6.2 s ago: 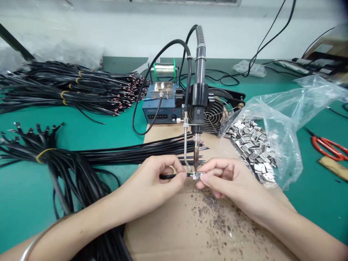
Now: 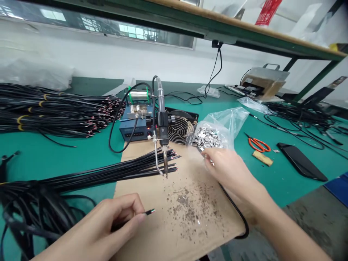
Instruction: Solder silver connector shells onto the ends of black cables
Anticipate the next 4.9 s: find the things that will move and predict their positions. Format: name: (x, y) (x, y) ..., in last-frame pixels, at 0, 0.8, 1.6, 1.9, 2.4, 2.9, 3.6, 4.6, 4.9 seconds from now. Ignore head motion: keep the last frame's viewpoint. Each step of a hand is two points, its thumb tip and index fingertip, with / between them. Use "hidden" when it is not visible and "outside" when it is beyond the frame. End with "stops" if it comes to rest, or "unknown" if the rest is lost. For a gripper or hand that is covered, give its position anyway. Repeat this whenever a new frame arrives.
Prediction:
black cable: (147, 212) (148, 186) (146, 187) (145, 186) stops
silver connector shell: (209, 159) (205, 154) (168, 180) stops
right hand: (209, 162)/(202, 162) (200, 156)/(199, 159) (165, 183)/(167, 179) (167, 182)/(167, 178) (167, 182)/(167, 178) (167, 183)/(167, 178) (167, 178)/(168, 177) (166, 183)/(168, 178) (167, 182)/(168, 178)

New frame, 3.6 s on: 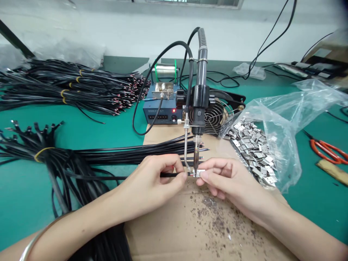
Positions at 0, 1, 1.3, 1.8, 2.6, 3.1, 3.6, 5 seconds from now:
black cable: (167, 175) (167, 175) (166, 175) (166, 176) (166, 176) (166, 176) (167, 176) (168, 182)
silver connector shell: (200, 173) (199, 174) (198, 175) (198, 176) (197, 177) (197, 177) (197, 177) (198, 183)
left hand: (186, 175)/(180, 185) (186, 175)/(181, 186) (186, 175)/(181, 185) (186, 175)/(180, 186) (187, 176)/(185, 185) (188, 176)/(186, 186) (188, 177)/(188, 187) (189, 181)/(187, 192)
right hand: (195, 173)/(195, 172) (193, 179)/(195, 173) (194, 178)/(195, 173) (197, 180)/(197, 173) (194, 180)/(194, 174) (195, 180)/(196, 175) (193, 180)/(194, 177) (194, 189)/(194, 185)

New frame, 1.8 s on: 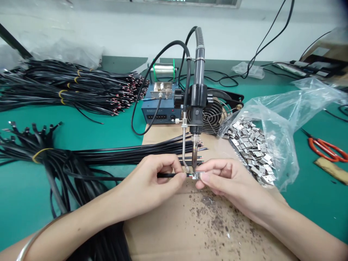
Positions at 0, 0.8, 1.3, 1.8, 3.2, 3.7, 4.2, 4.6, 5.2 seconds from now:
black cable: (164, 175) (165, 176) (164, 176) (165, 176) (167, 182) (166, 194) (152, 219) (165, 209) (168, 186)
silver connector shell: (197, 175) (196, 176) (196, 177) (196, 177) (196, 182) (202, 199) (198, 227) (205, 214) (198, 187)
left hand: (184, 174)/(179, 186) (186, 175)/(184, 184) (187, 176)/(184, 186) (187, 176)/(186, 187) (188, 180)/(186, 192) (188, 196)/(182, 212) (179, 217)/(171, 232) (191, 211)/(191, 231) (184, 189)/(181, 200)
right hand: (195, 179)/(195, 173) (193, 179)/(193, 173) (194, 180)/(195, 174) (192, 180)/(193, 176) (193, 188)/(192, 184) (200, 211)/(202, 203) (218, 228)/(211, 217) (197, 229)/(202, 214) (192, 194)/(195, 186)

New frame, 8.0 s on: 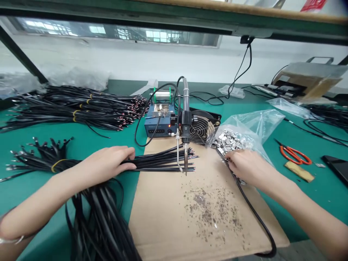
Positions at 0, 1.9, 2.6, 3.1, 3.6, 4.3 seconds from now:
black cable: (142, 170) hidden (179, 205) (167, 174) (166, 177) (166, 176)
silver connector shell: hidden (203, 206) (191, 211) (189, 175) stops

